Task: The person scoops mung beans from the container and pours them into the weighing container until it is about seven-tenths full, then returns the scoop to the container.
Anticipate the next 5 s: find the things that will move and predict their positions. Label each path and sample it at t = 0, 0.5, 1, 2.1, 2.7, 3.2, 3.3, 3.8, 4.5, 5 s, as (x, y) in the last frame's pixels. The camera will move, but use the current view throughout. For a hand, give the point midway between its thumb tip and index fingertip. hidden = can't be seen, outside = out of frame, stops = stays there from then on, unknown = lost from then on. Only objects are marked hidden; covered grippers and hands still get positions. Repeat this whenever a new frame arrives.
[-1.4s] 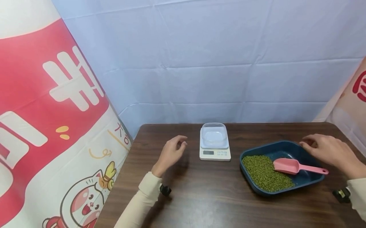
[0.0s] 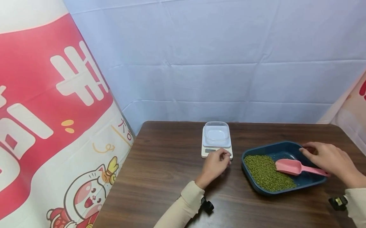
dark blue tub of mung beans: (284, 167) (284, 167) (284, 167) (280, 168) (274, 171) (268, 172) (267, 173) (261, 174) (253, 174) (245, 174)
pink plastic scoop: (296, 167) (296, 167) (296, 167) (293, 169) (287, 172) (282, 173) (281, 174) (275, 175) (267, 177) (259, 178)
left hand: (234, 155) (242, 163) (251, 168) (249, 172) (242, 173) (236, 175) (234, 174) (228, 174) (219, 172) (213, 170)
right hand: (307, 148) (309, 150) (309, 149) (306, 152) (299, 154) (295, 156) (293, 157) (289, 158) (279, 159) (273, 160)

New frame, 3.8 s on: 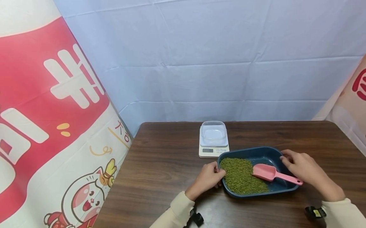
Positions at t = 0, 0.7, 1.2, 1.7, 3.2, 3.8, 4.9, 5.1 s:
dark blue tub of mung beans: (258, 172) (250, 172) (242, 172) (236, 173) (227, 174) stops
pink plastic scoop: (272, 173) (264, 175) (257, 176) (251, 177) (241, 178) (240, 179) (248, 170) (250, 169)
left hand: (225, 173) (217, 171) (210, 169) (205, 168) (197, 166) (199, 161) (200, 158) (200, 158)
right hand: (285, 155) (275, 156) (269, 158) (265, 160) (257, 160) (249, 181) (255, 172) (256, 170)

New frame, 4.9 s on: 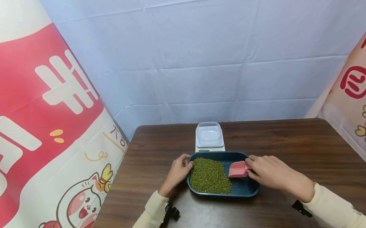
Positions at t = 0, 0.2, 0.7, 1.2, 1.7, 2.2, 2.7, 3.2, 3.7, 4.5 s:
pink plastic scoop: (244, 169) (246, 168) (246, 170) (239, 171) (235, 173) (230, 176) (227, 176) (224, 177) (222, 177) (218, 177)
right hand: (251, 171) (252, 169) (252, 170) (246, 172) (240, 175) (236, 176) (233, 177) (230, 178) (227, 178) (224, 176)

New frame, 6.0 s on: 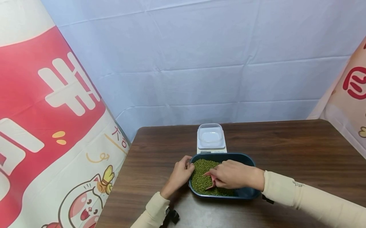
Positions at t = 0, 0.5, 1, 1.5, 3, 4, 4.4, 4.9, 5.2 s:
pink plastic scoop: (213, 179) (210, 179) (211, 180) (210, 179) (215, 168) (219, 154) (220, 146) (220, 140) (221, 137)
right hand: (220, 180) (218, 180) (220, 181) (222, 178) (230, 169) (232, 155) (235, 148) (233, 142) (233, 139)

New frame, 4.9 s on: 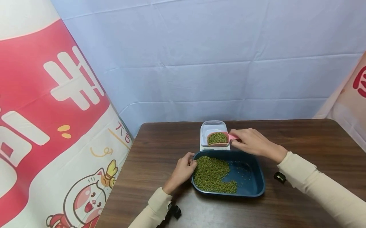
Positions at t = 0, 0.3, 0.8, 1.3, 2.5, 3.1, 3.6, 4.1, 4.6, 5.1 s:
pink plastic scoop: (224, 138) (225, 134) (224, 130) (225, 126) (225, 127) (226, 126) (228, 127) stops
right hand: (237, 140) (237, 137) (237, 132) (236, 129) (238, 130) (237, 129) (237, 128) (238, 129) (239, 128) (242, 131)

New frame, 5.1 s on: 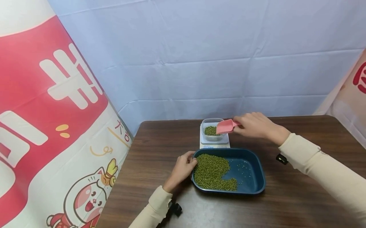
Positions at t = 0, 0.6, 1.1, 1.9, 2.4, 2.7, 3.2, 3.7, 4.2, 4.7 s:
pink plastic scoop: (229, 126) (236, 137) (241, 147) (247, 154) (246, 157) (245, 159) (240, 160) (236, 158) (233, 158) (230, 157)
right hand: (242, 129) (247, 139) (250, 147) (257, 154) (254, 157) (253, 158) (249, 159) (245, 159) (241, 158) (237, 158)

